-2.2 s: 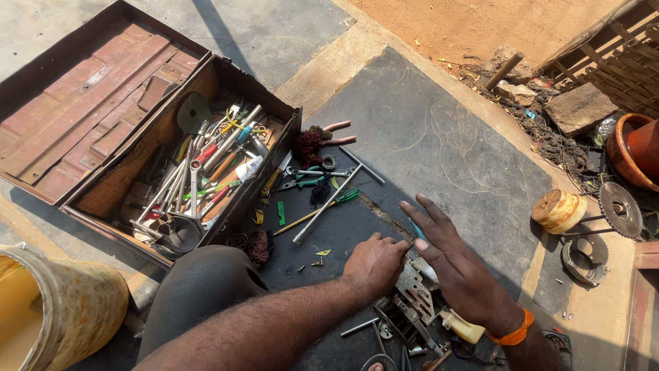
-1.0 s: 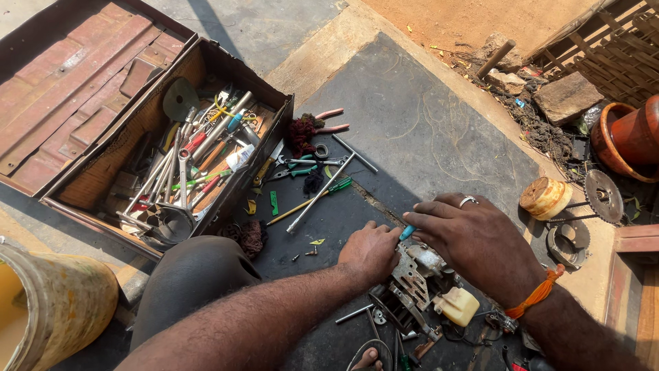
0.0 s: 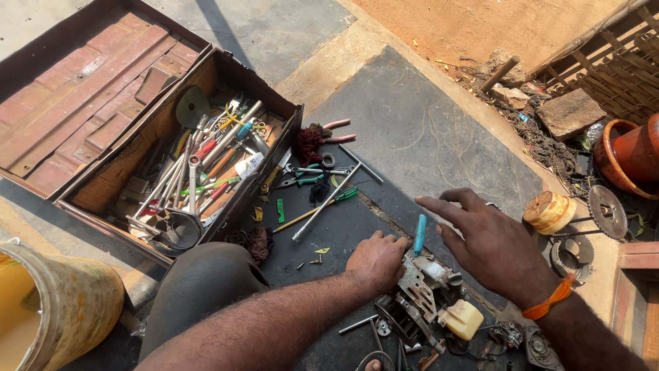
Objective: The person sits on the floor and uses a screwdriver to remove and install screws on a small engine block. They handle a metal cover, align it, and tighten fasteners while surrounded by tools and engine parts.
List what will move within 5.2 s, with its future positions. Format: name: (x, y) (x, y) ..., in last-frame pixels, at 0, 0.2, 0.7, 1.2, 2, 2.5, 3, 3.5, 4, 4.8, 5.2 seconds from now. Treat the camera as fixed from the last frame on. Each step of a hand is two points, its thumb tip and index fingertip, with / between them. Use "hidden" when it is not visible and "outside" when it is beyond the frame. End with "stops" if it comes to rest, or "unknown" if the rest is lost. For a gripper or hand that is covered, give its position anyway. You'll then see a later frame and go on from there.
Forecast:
teal T-handle screwdriver: (420, 234) (414, 238) (417, 234) (418, 236) (408, 226) (421, 246) (428, 238) (414, 241) (454, 226) (551, 238) (554, 243)
left hand: (402, 272)/(400, 253) (400, 269)/(399, 252) (402, 270)/(402, 252) (401, 272)/(402, 253) (396, 272)/(400, 256) (391, 272)/(405, 257) (389, 262)/(405, 252) (389, 276)/(403, 246) (389, 280)/(396, 249) (401, 219)/(385, 210) (353, 220)/(350, 213)
right hand: (434, 227)/(417, 197) (423, 247)/(423, 228) (434, 245)/(409, 220) (437, 232)/(415, 201) (415, 238)/(420, 225) (439, 243)/(413, 218) (416, 243)/(415, 218) (410, 267)/(416, 222) (451, 243)/(454, 207) (555, 245)/(555, 219) (552, 246)/(554, 225)

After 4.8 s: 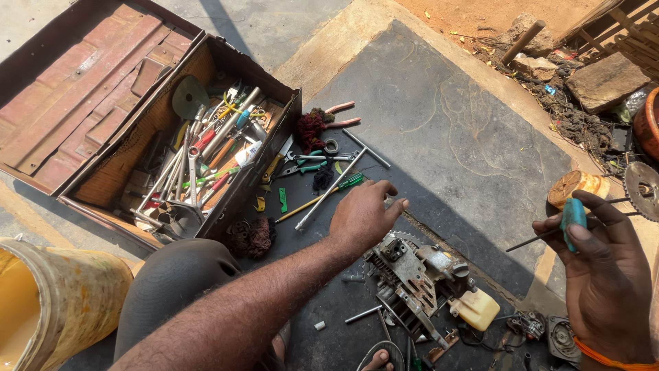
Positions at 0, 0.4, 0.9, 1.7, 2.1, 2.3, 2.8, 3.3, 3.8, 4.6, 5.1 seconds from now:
teal T-handle screwdriver: (571, 224) (576, 229) (605, 270) (563, 261) (522, 258) (515, 256) (498, 251) (487, 263) hidden hidden hidden
left hand: (405, 206)/(389, 197) (359, 208)/(356, 201) (356, 224)/(364, 220) (456, 205)/(451, 203) (471, 226)/(455, 220) (461, 229)/(449, 225) (467, 236)/(455, 231) (376, 243)/(380, 242) (385, 254)/(388, 245) (382, 263)/(387, 248) (388, 265)/(387, 247)
right hand: (577, 232)/(578, 202) (574, 232)/(577, 208) (590, 277)/(608, 261) (548, 250)/(536, 238) (477, 249)/(487, 222) (460, 253)/(468, 219) (474, 242)/(477, 224) (464, 259)/(464, 248) (441, 250)/(441, 239) (412, 256)/(410, 243) (407, 263)/(406, 244)

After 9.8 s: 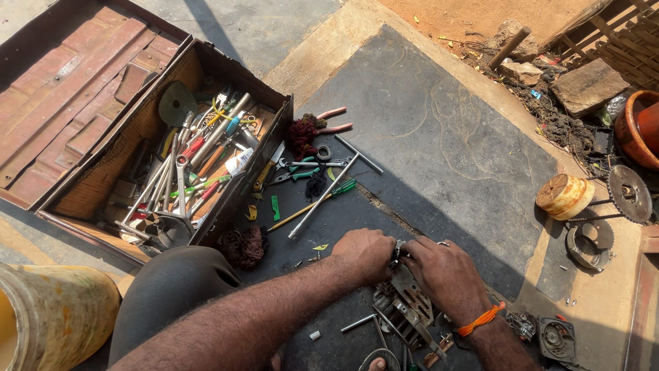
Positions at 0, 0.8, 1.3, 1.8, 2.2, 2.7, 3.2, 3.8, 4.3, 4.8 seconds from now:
teal T-handle screwdriver: hidden hidden hidden hidden hidden (453, 247) (433, 255) (459, 250) (484, 246) (485, 250)
slotted metal cover plate: (411, 292) (411, 292) (409, 293) (410, 291) (413, 289) (437, 281) (416, 283) (417, 281) (451, 259) (450, 247)
left hand: (386, 276)/(383, 255) (388, 281)/(392, 246) (387, 274)/(391, 246) (389, 279)/(389, 251) (390, 279)/(389, 254) (414, 269)/(411, 245) (400, 273)/(397, 244) (403, 254)/(397, 241) (461, 221)/(443, 206) (472, 200)/(463, 192)
right hand: (406, 262)/(405, 251) (405, 262)/(403, 248) (404, 261)/(405, 249) (401, 259)/(400, 246) (408, 259)/(407, 245) (427, 242)/(423, 234) (408, 254)/(407, 247) (406, 249)/(409, 243) (464, 212)/(450, 210) (478, 205)/(465, 198)

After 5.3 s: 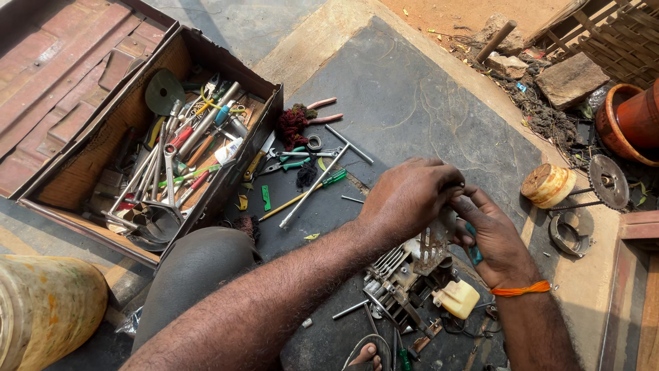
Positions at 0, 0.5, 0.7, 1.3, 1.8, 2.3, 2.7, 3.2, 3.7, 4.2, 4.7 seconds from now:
teal T-handle screwdriver: (473, 241) (465, 238) (467, 237) (472, 217) (476, 201) hidden hidden hidden hidden hidden (504, 275)
slotted metal cover plate: (437, 233) (435, 211) (434, 202) (423, 214) (406, 193) (388, 194) (383, 203) (421, 198) (446, 217) (433, 213) (428, 213)
long silver screw: (353, 200) (353, 200) (353, 200) (353, 200) (353, 200) (353, 200) (353, 200) (416, 213) (491, 227) (492, 217) (477, 206)
long silver screw: hidden (455, 185) (454, 177) (437, 188) (420, 178) (395, 187) hidden hidden hidden hidden hidden
left hand: (459, 192)/(456, 186) (466, 191)/(463, 181) (461, 186)/(452, 180) (444, 196)/(421, 176) (415, 186)/(404, 164) (388, 191)/(380, 171) (380, 187)/(376, 174) (411, 179)/(422, 172) (435, 194)/(452, 197) (422, 189)/(436, 198) (428, 185)/(438, 181)
right hand: (457, 199)/(448, 191) (459, 192)/(443, 185) (453, 188)/(448, 184) (444, 198)/(444, 186) (446, 187)/(441, 173) (383, 212)/(380, 201) (351, 239)/(342, 233) (432, 192)/(428, 180) (523, 246)/(518, 235) (522, 234)/(520, 225) (501, 226)/(503, 220)

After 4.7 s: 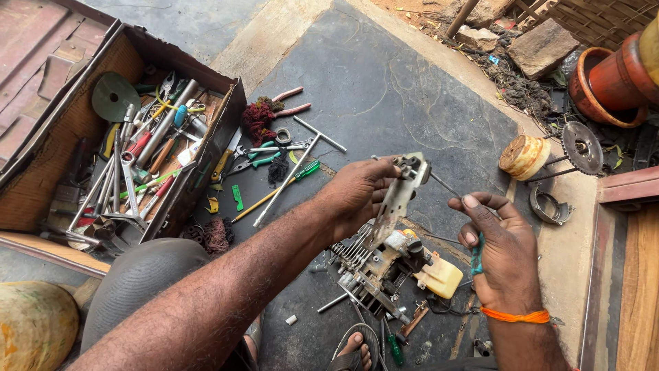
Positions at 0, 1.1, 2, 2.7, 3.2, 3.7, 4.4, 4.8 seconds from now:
teal T-handle screwdriver: (477, 254) (463, 244) (467, 254) hidden hidden hidden (476, 222) hidden
slotted metal cover plate: (398, 198) (421, 213) (419, 200) (402, 181) (396, 180) (403, 181) (382, 181) (365, 173)
long silver screw: (446, 185) hidden (444, 192) (425, 192) (418, 196) (415, 190) (411, 184) (394, 175)
long silver screw: hidden hidden hidden (408, 190) (404, 195) (413, 195) (400, 188) (383, 178)
left hand: (395, 169)/(407, 164) (427, 200)/(425, 178) (441, 198)/(435, 168) (417, 196)/(405, 164) (406, 199)/(397, 168) (410, 200)/(402, 162) (395, 196)/(378, 171) (380, 188)/(362, 165)
right hand: (471, 204)/(473, 197) (464, 197)/(449, 194) (459, 195)/(449, 192) (429, 201)/(432, 185) (419, 213)/(434, 187) (422, 205)/(429, 194) (433, 203)/(441, 186) (467, 221)/(469, 216)

